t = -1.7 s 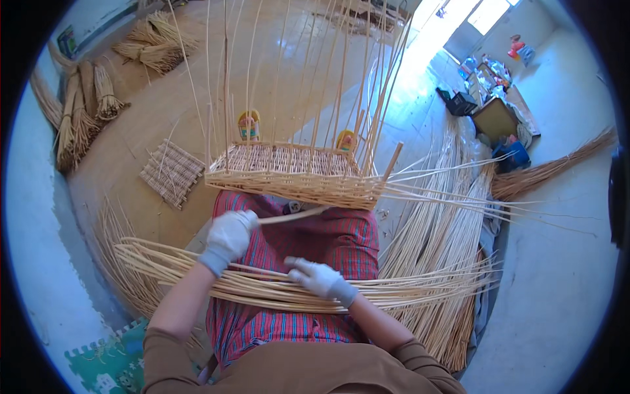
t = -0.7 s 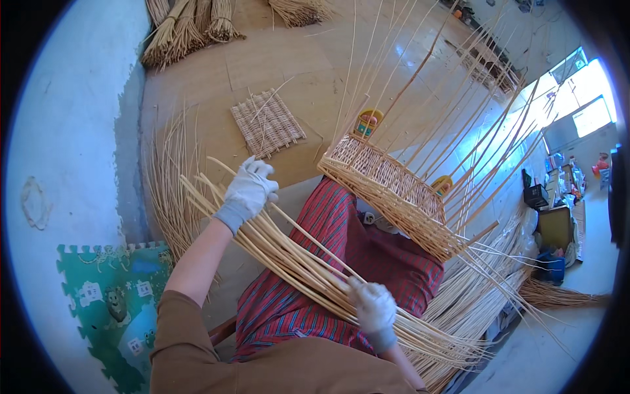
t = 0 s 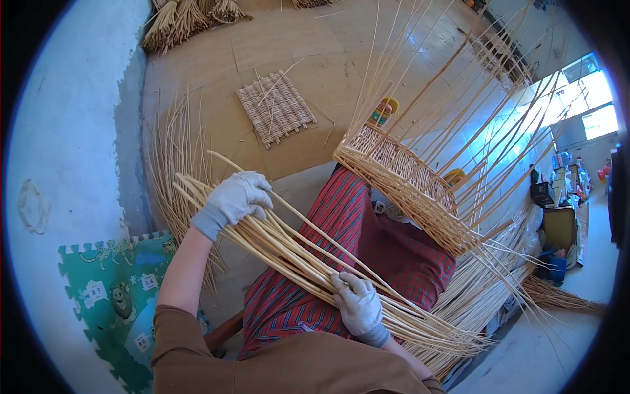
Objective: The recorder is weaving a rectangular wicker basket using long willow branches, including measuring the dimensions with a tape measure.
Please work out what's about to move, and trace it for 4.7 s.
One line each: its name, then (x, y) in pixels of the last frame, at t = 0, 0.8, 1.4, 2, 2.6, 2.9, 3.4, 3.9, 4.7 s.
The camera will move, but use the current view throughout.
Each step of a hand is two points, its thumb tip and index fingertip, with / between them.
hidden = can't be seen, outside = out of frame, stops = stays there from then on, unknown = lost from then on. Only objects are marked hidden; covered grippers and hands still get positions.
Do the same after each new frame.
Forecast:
long pale willow rod: (320, 258) (455, 218) (441, 222) (451, 204) (451, 215) (463, 230) (488, 157) (471, 246) (474, 246)
left hand: (256, 207)/(267, 203) (340, 147)/(341, 144) (335, 155)/(334, 135) (371, 169)/(363, 173) (379, 166)/(367, 166) (377, 141)/(369, 137) (402, 181)/(393, 187) (423, 157)/(418, 150) (433, 187)/(427, 179)
right hand: (339, 295)/(334, 276) (456, 221)/(462, 214) (430, 213)/(431, 211) (431, 189)/(436, 185) (430, 197)/(427, 192) (447, 215)/(448, 211) (460, 176)/(472, 163) (465, 237)/(465, 237) (469, 232)/(472, 228)

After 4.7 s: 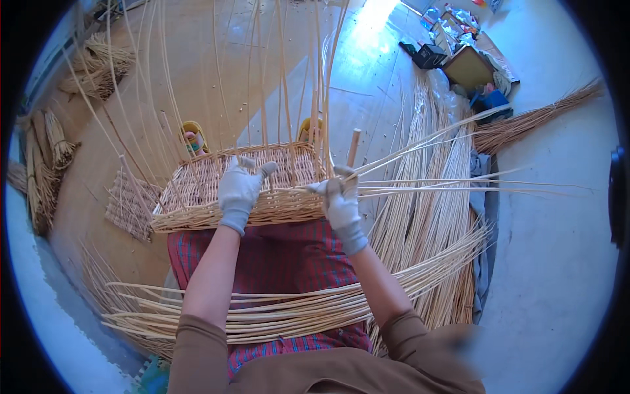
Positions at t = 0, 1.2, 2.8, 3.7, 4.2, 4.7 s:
rectangular wicker basket: (246, 189) (252, 190) (253, 184) (229, 183) stops
long pale willow rod: hidden hidden (241, 345) (286, 176) (286, 170) (186, 92)
left hand: (259, 168)/(248, 167) (220, 266)/(211, 241) (170, 233)/(167, 212) (146, 193)/(170, 206) (190, 212)/(182, 206) (191, 205)/(183, 208)
right hand: (333, 173)/(336, 165) (343, 163)/(345, 159) (164, 297)/(159, 289) (243, 197)/(250, 197) (241, 187)/(252, 185) (181, 147)/(179, 122)

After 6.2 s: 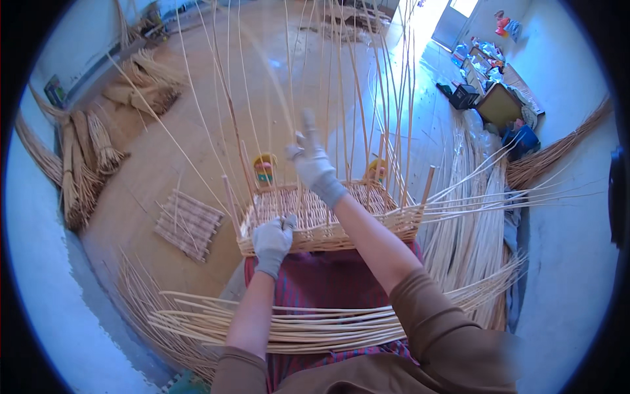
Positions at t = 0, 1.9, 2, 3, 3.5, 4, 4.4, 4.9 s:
long pale willow rod: (289, 118) (398, 203) (403, 217) (346, 122) (396, 119) (445, 215) (455, 214) (407, 119)
left hand: (292, 219)/(283, 228) (330, 222)/(325, 226) (331, 222)/(326, 224) (359, 216)/(355, 223) (357, 215)/(348, 224) (364, 211)/(353, 209) (356, 206)/(348, 209) (381, 208)/(369, 213)
right hand: (300, 156)/(303, 134) (383, 188)/(393, 168) (391, 195)/(397, 179) (366, 167)/(361, 135) (376, 158)/(400, 129) (439, 207)/(428, 206) (448, 204)/(441, 205) (411, 155)/(412, 141)

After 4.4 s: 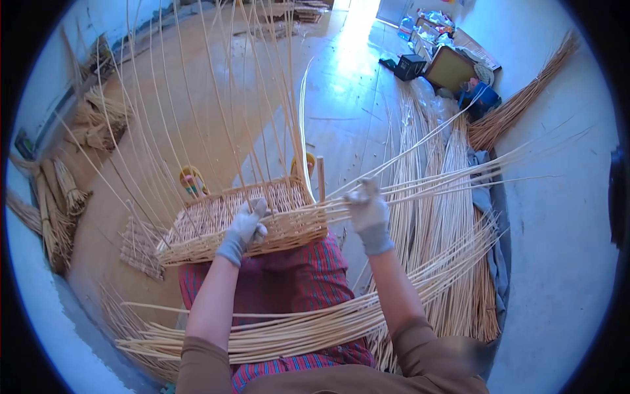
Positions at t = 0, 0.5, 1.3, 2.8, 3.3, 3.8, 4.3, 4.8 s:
long pale willow rod: (379, 192) (292, 101) (381, 161) hidden hidden hidden hidden hidden
left hand: (263, 204)/(261, 208) (296, 200)/(290, 207) (318, 220)/(311, 185) (150, 210)/(153, 210) (150, 214)/(158, 218) (139, 224)/(148, 227) (147, 211)/(160, 210) (102, 219)/(122, 212)
right hand: (368, 181)/(359, 185) (305, 137)/(304, 122) (378, 158)/(377, 154) (328, 174)/(342, 172) (329, 144)/(346, 150) (352, 164)/(361, 170) (344, 165)/(353, 131) (381, 156)/(389, 125)

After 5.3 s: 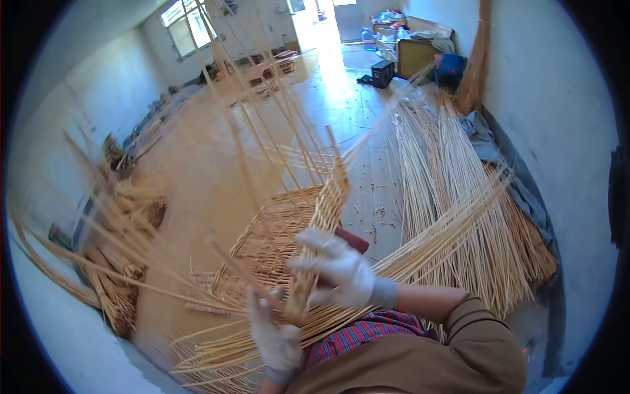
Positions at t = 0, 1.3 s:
rectangular wicker basket: (285, 246) (288, 229)
left hand: (285, 328)/(255, 295) (225, 250)/(241, 252)
right hand: (310, 284)/(303, 252) (323, 204)/(327, 204)

